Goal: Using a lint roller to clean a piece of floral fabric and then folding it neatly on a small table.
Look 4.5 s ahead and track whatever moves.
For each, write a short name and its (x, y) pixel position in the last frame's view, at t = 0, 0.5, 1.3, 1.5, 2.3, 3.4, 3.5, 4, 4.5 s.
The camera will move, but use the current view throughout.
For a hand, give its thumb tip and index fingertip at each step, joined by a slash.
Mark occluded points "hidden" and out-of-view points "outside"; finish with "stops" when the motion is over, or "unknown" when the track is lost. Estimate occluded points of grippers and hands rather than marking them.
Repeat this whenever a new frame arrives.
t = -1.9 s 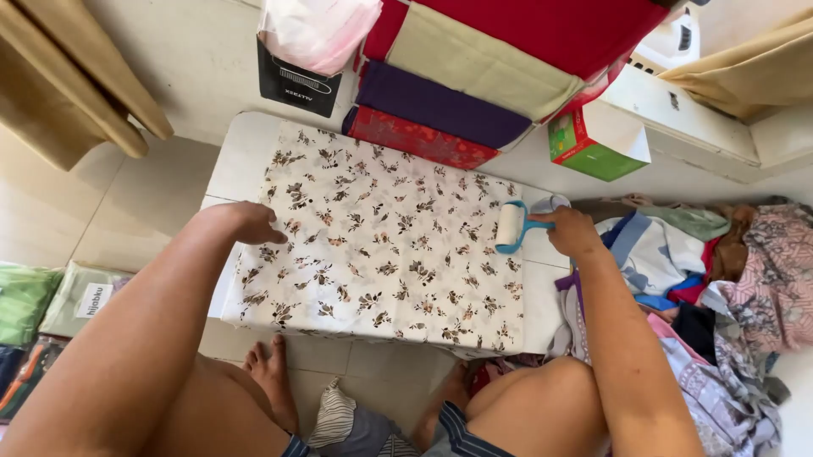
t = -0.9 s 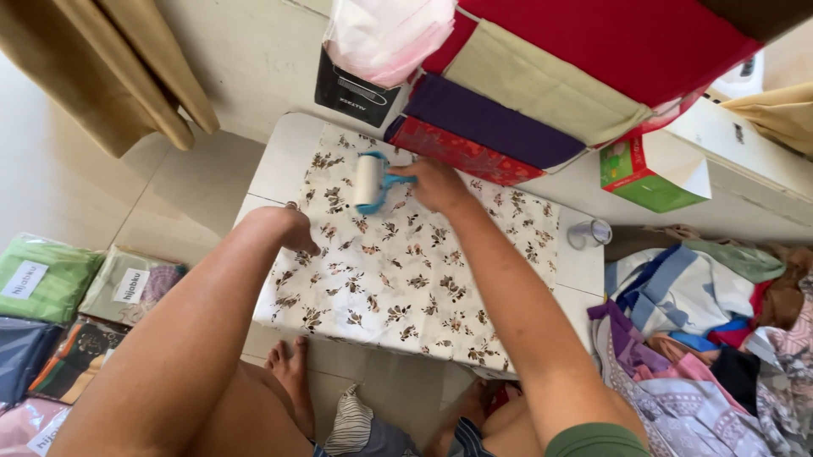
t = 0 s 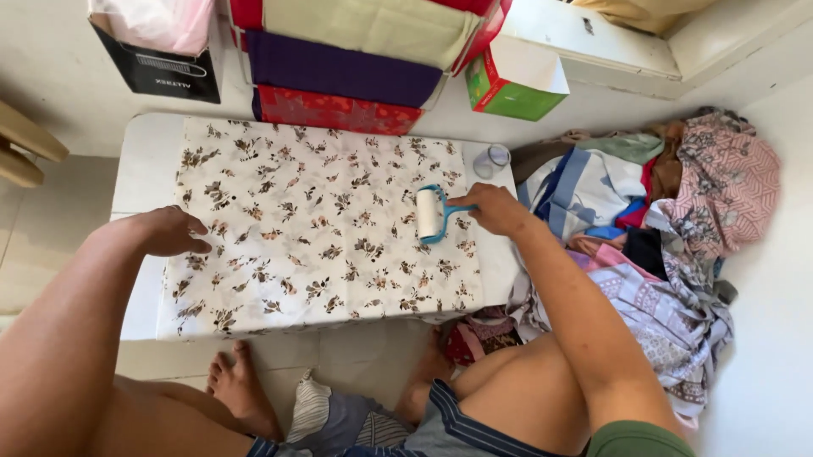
blue lint roller: (434, 213) (441, 211) (195, 225) (240, 230) (485, 239) (408, 210) (448, 213) (441, 254) (462, 251)
left hand: (205, 250)/(201, 235) (206, 260)/(194, 241) (176, 222)/(170, 180) (183, 251)/(189, 223) (187, 257)/(188, 235) (185, 263)/(198, 242) (190, 262)/(200, 239) (193, 274)/(208, 266) (171, 268)/(172, 250)
right hand: (477, 213)/(449, 204) (486, 215)/(457, 203) (245, 226)/(212, 216) (291, 236)/(257, 224) (533, 248)/(502, 232) (454, 212)/(423, 202) (490, 216)/(464, 205) (483, 257)/(456, 245) (498, 256)/(477, 245)

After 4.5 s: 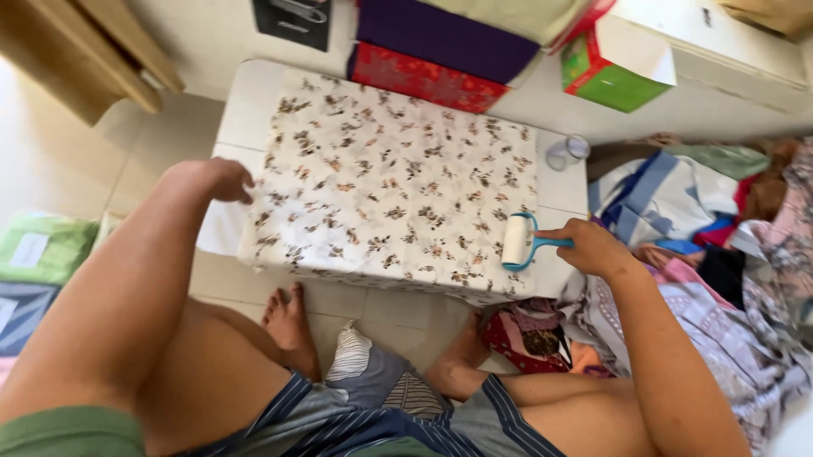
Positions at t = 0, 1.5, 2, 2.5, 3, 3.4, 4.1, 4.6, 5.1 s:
blue lint roller: (522, 241) (436, 229) (538, 252) (384, 224) (304, 214) (298, 217) (319, 144) (319, 70) (282, 233)
left hand: (247, 205)/(249, 189) (263, 221)/(274, 213) (243, 211)/(248, 203) (251, 182)/(252, 167) (240, 154)/(245, 143) (242, 148)/(243, 136) (239, 150)/(238, 137) (243, 151)/(244, 135) (237, 155)/(238, 143)
right hand: (560, 253)/(540, 238) (473, 242)/(454, 229) (582, 268)/(560, 248) (413, 230)/(390, 220) (297, 239)/(301, 211) (256, 248)/(291, 217) (296, 160)/(313, 143) (299, 91)/(316, 69) (257, 276)/(277, 234)

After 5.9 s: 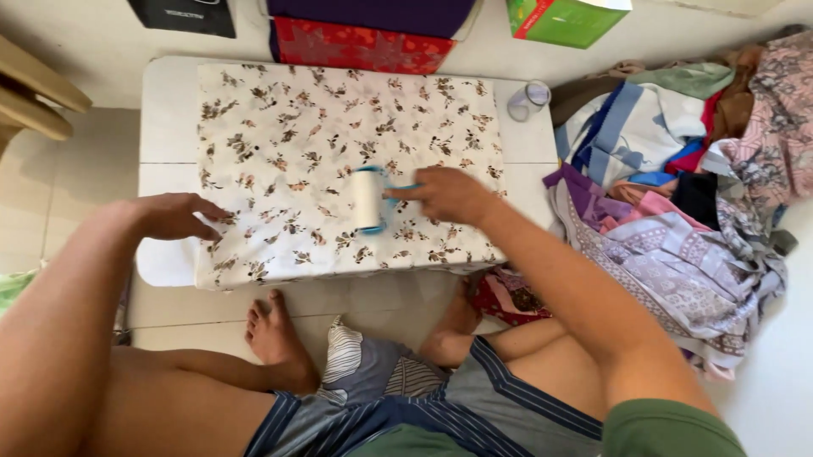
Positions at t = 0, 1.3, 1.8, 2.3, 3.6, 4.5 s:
blue lint roller: (373, 199) (545, 75) (573, 6) (597, 5) stops
white floral fabric: (349, 171) (349, 171) (349, 171) (349, 171) (358, 201) (355, 213)
left hand: (215, 239)/(222, 221) (210, 204)/(211, 195) (238, 177)/(238, 155) (214, 87)/(229, 55) (191, 149)/(197, 142) (194, 219)/(203, 218)
right hand: (426, 204)/(388, 193) (599, 124)/(590, 77) (605, 16)/outside (487, 108)/(471, 80) (515, 154)/(513, 146) (510, 210)/(500, 209)

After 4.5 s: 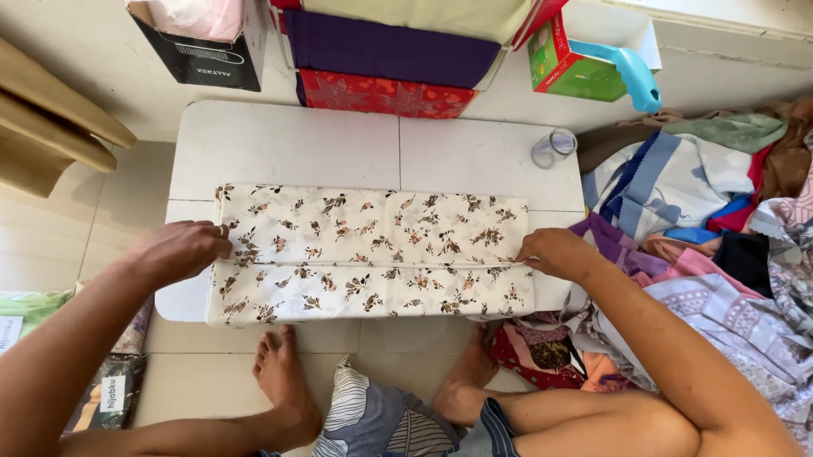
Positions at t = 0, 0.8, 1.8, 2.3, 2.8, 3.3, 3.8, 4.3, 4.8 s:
blue lint roller: (626, 67) (626, 67) (626, 67) (626, 67) (580, 86) (449, 180) (476, 177) (513, 200) (459, 191)
white floral fabric: (372, 254) (370, 261) (363, 234) (358, 242) stops
left hand: (216, 258)/(224, 257) (242, 203)/(241, 195) (251, 227)/(255, 215) (233, 224)/(240, 211) (250, 230)/(255, 215) (251, 243)/(243, 206) (238, 235)/(235, 226) (233, 230)/(229, 223) (222, 237)/(221, 216)
right hand: (532, 263)/(522, 260) (513, 212)/(507, 203) (484, 223)/(484, 217) (501, 212)/(499, 204) (605, 106)/(620, 57) (485, 186)/(467, 166) (510, 197)/(498, 173) (552, 210)/(525, 193) (505, 198)/(477, 180)

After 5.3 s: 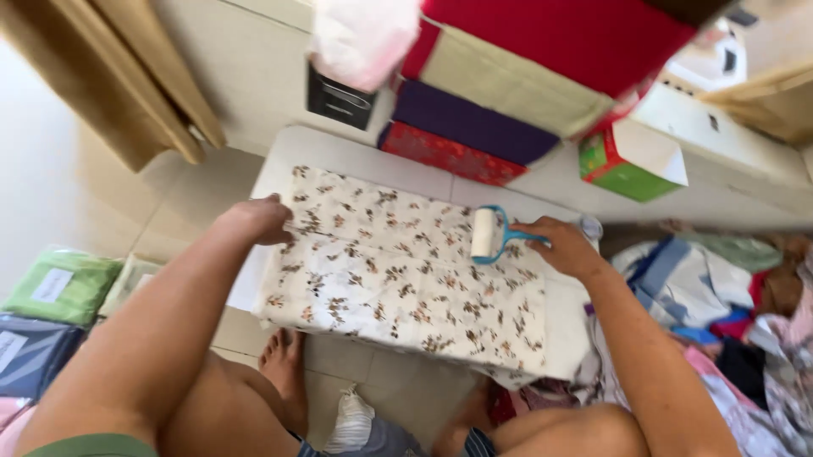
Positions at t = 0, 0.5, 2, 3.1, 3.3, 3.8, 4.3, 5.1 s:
blue lint roller: (490, 235) (341, 204) (372, 183) (558, 238) (511, 256) (524, 235) (554, 249) (495, 245)
left hand: (291, 241)/(288, 221) (282, 223)/(284, 220) (291, 244)/(283, 234) (299, 230)/(300, 220) (294, 229)/(296, 226) (292, 228)/(291, 224) (293, 227)/(292, 226) (284, 233)/(285, 219)
right hand: (527, 242)/(512, 223) (378, 209)/(357, 194) (403, 179)/(384, 169) (595, 247)/(574, 235) (555, 260)/(533, 244) (568, 253)/(549, 235) (593, 266)/(574, 246) (529, 245)/(508, 234)

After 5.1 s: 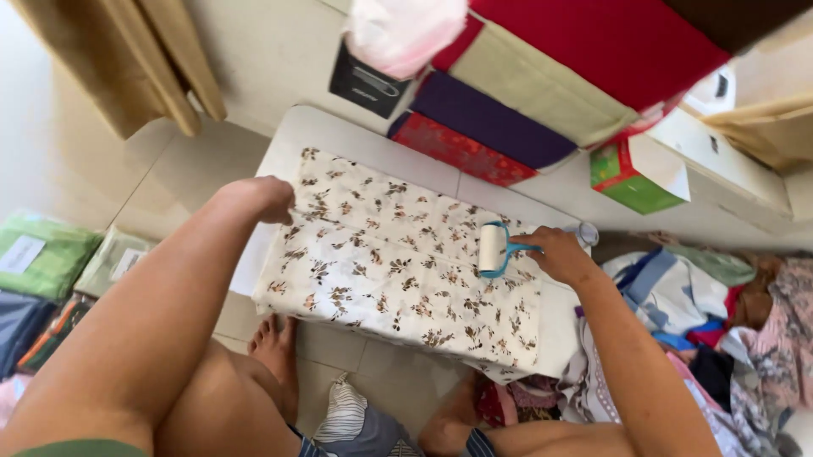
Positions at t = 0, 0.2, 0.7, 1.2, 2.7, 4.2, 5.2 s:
blue lint roller: (495, 249) (463, 235) (310, 218) (319, 194) (539, 299) (486, 239) (348, 175)
left hand: (287, 226)/(287, 212) (290, 217)/(284, 202) (281, 206)/(281, 189) (281, 204)/(291, 187) (305, 220)/(308, 209) (289, 216)/(290, 203) (278, 215)/(292, 199)
right hand: (530, 252)/(510, 240) (497, 237)/(476, 227) (351, 221)/(328, 210) (354, 206)/(336, 188) (561, 309)/(557, 296) (521, 254)/(504, 236) (377, 176)/(358, 169)

